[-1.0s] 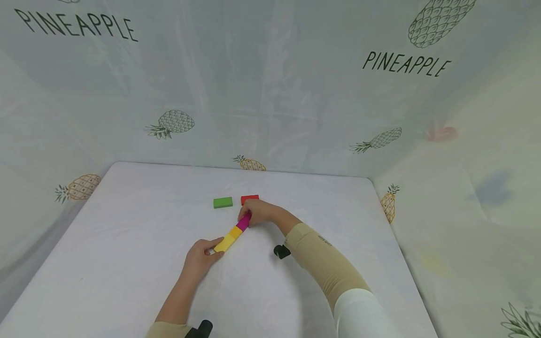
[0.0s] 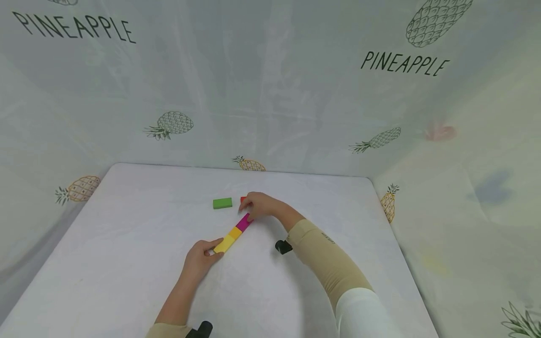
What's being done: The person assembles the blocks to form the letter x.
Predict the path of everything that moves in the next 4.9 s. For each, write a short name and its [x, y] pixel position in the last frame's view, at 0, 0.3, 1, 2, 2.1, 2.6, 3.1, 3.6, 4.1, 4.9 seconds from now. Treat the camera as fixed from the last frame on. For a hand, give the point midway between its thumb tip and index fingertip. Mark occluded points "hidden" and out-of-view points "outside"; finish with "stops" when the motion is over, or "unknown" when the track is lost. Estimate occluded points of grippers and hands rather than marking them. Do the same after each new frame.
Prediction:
red rectangular block: [243, 199] [243, 199] [246, 200] [247, 200] [247, 200] [248, 200] [250, 200] [249, 205] [249, 213] [245, 223]
right hand: [242, 218] [243, 211] [242, 206] [243, 205] [243, 205] [245, 204] [246, 205] [244, 209] [242, 216] [239, 225]

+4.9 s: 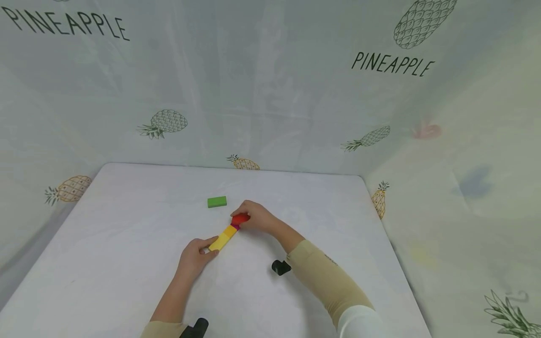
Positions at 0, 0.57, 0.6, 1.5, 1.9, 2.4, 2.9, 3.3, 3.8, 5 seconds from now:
red rectangular block: [240, 220] [239, 224] [239, 225] [241, 233] [241, 235] [242, 237] stops
right hand: [234, 223] [232, 228] [232, 229] [233, 235] [235, 238] [236, 240] [238, 241] stops

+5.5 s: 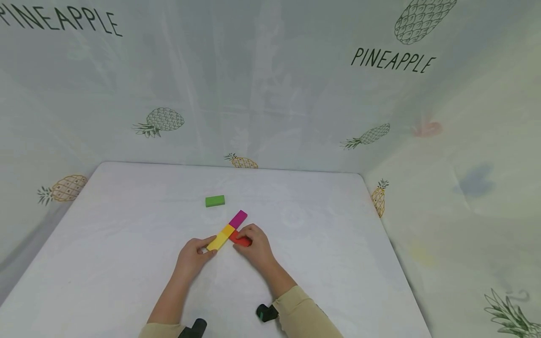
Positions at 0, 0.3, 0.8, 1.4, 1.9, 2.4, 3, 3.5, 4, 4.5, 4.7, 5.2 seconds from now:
left hand: [213, 248] [213, 249] [213, 249] [213, 249] [213, 248] [213, 248] [213, 230] [212, 215] [220, 208] stops

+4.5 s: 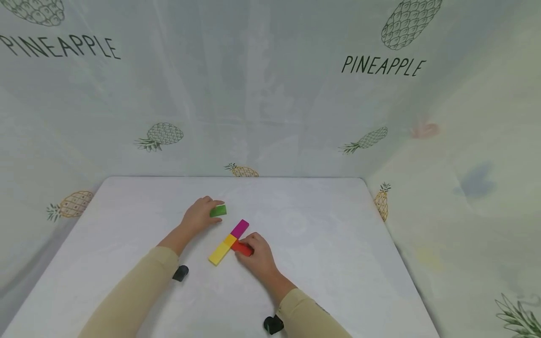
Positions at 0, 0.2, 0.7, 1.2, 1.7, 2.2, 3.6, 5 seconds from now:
green rectangular block: [218, 210] [218, 210] [219, 209] [219, 210] [220, 210] [220, 214] [221, 228] [222, 234]
left hand: [221, 215] [220, 215] [220, 214] [221, 214] [222, 214] [222, 218] [223, 234] [223, 239]

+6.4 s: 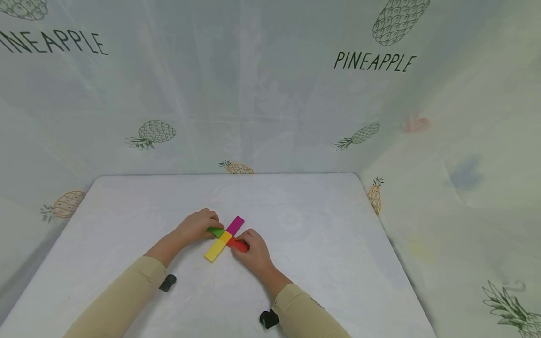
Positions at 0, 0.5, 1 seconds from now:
right hand: [232, 248] [232, 246] [238, 232]

